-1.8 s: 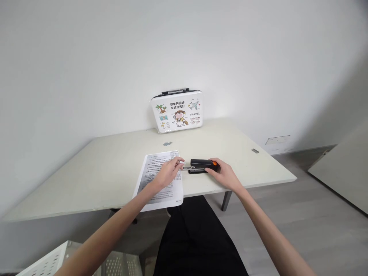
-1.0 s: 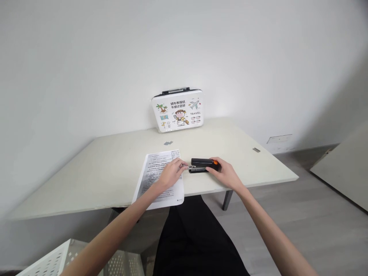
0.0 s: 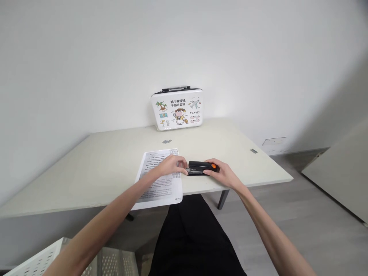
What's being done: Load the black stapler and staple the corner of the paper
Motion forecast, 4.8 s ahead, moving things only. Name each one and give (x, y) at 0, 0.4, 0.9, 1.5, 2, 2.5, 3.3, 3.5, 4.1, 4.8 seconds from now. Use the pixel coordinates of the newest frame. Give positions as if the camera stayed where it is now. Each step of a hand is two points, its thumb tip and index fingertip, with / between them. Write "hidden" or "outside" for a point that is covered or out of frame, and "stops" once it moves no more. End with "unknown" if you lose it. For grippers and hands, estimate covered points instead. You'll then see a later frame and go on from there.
black stapler with orange button: (202, 167) (202, 168) (202, 170) (202, 171) (202, 170) (201, 173) (201, 175) (201, 176) (202, 178) (196, 175)
printed paper sheets: (159, 179) (159, 179) (158, 176) (164, 177) (165, 175) (172, 176) stops
left hand: (191, 176)/(187, 170) (194, 175)/(187, 166) (172, 202)/(173, 180) (181, 198)/(190, 186) (187, 199)/(194, 188) (190, 180)/(187, 165) (197, 184)/(194, 164) (197, 183)/(194, 164) (197, 184)/(194, 164) (175, 186)/(175, 171)
right hand: (204, 170)/(204, 165) (204, 170)/(204, 164) (204, 172)/(204, 166) (203, 174)/(203, 168) (203, 174)/(203, 166) (189, 151)/(190, 155) (180, 157)/(181, 157) (180, 158)/(181, 157) (178, 164)/(180, 162) (183, 158)/(181, 158)

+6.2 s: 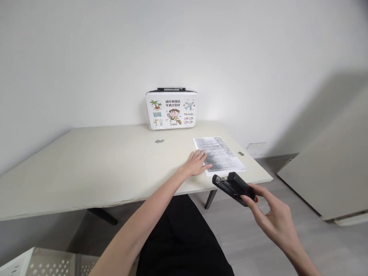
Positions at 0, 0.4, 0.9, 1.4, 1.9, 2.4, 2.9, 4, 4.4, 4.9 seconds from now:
black stapler with orange button: (235, 188) (206, 177) (172, 166) (171, 166) (172, 167) (172, 167) (172, 167) (167, 177) (172, 172) (176, 166)
left hand: (213, 165)/(208, 154) (168, 165)/(171, 163) (151, 164)/(154, 163) (146, 163)/(147, 162) (144, 165)/(148, 164) (144, 165)/(148, 164) (143, 165)/(147, 164) (152, 166)/(157, 163) (147, 168)/(150, 164) (158, 173)/(162, 163)
right hand: (244, 196)/(246, 188) (213, 181)/(212, 176) (175, 166)/(173, 162) (182, 161)/(177, 165) (176, 171)/(176, 165) (176, 171)/(176, 166) (176, 171)/(176, 166) (182, 179)/(167, 179) (188, 174)/(177, 171) (185, 172)/(182, 165)

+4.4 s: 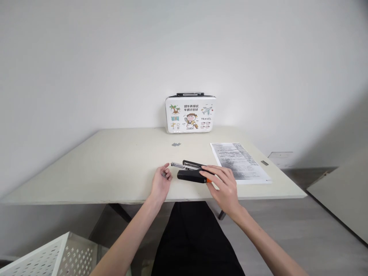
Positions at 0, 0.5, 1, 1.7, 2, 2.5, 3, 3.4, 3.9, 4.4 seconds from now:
black stapler with orange button: (193, 173) (197, 168) (191, 157) (172, 146) stops
strip of staples: (164, 174) (159, 172) (153, 169) (156, 171) (164, 172) hidden hidden hidden hidden hidden
left hand: (167, 167)/(169, 164) (178, 173)/(182, 164) (157, 162)/(156, 160) (156, 164)/(156, 161) (161, 164)/(166, 160) (189, 165)/(197, 167) (162, 159)/(165, 164) (162, 162)/(163, 165) (160, 163)/(162, 167) (161, 168)/(163, 172)
right hand: (210, 177)/(199, 173) (207, 174)/(204, 167) (194, 159)/(196, 155) (175, 148)/(176, 144) (169, 164)/(167, 157) (193, 179)/(192, 173) (264, 164)/(264, 162) (268, 165)/(268, 163) (270, 167)/(269, 164) (245, 159)/(243, 154)

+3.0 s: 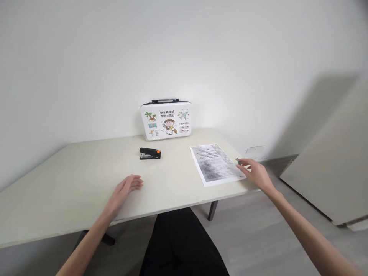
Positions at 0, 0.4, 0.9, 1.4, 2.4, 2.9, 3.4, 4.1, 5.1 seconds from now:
black stapler with orange button: (150, 153) (150, 153) (150, 153) (150, 153) (150, 153) (150, 153) (150, 153) (150, 156) (193, 169)
printed paper sheets: (216, 163) (216, 163) (216, 163) (213, 165) (174, 193) (148, 201) (141, 198) (139, 196) (139, 196)
left hand: (136, 174)/(141, 178) (135, 178)/(139, 180) (133, 180)/(138, 183) (135, 184)/(140, 187) (142, 187)/(144, 189) (146, 192)/(146, 185) (139, 192)/(139, 181) stops
right hand: (237, 165)/(238, 163) (242, 165)/(243, 163) (243, 167)/(243, 164) (221, 162)/(220, 157) (176, 195)/(177, 181) (148, 206)/(150, 186) (168, 193)/(165, 177) (156, 161)/(155, 152) (203, 171)/(202, 167)

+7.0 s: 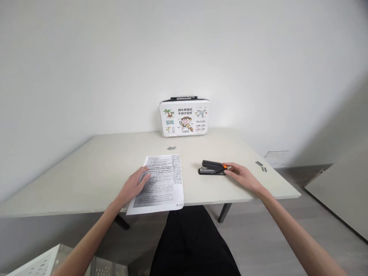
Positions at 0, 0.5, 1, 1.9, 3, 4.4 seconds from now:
left hand: (149, 174)/(149, 169) (150, 175)/(150, 169) (150, 175)/(150, 169) (151, 175)/(150, 169) (191, 173)/(192, 167) (173, 153)/(173, 150)
right hand: (225, 170)/(222, 165) (225, 170)/(222, 165) (226, 168)/(222, 165) (226, 163)/(222, 167) (226, 163)/(223, 168) (221, 169)/(221, 165)

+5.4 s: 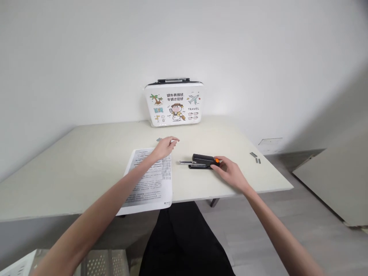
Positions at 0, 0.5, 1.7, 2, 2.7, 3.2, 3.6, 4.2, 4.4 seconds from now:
strip of staples: (173, 141) (174, 158) (182, 157) (183, 162) (183, 160) (182, 161) (185, 162) stops
left hand: (176, 141)/(179, 142) (176, 154)/(180, 159) (186, 157)/(186, 154) (185, 159)/(186, 157) (185, 158)/(186, 156) (187, 158)/(189, 158) (185, 159)/(188, 159) stops

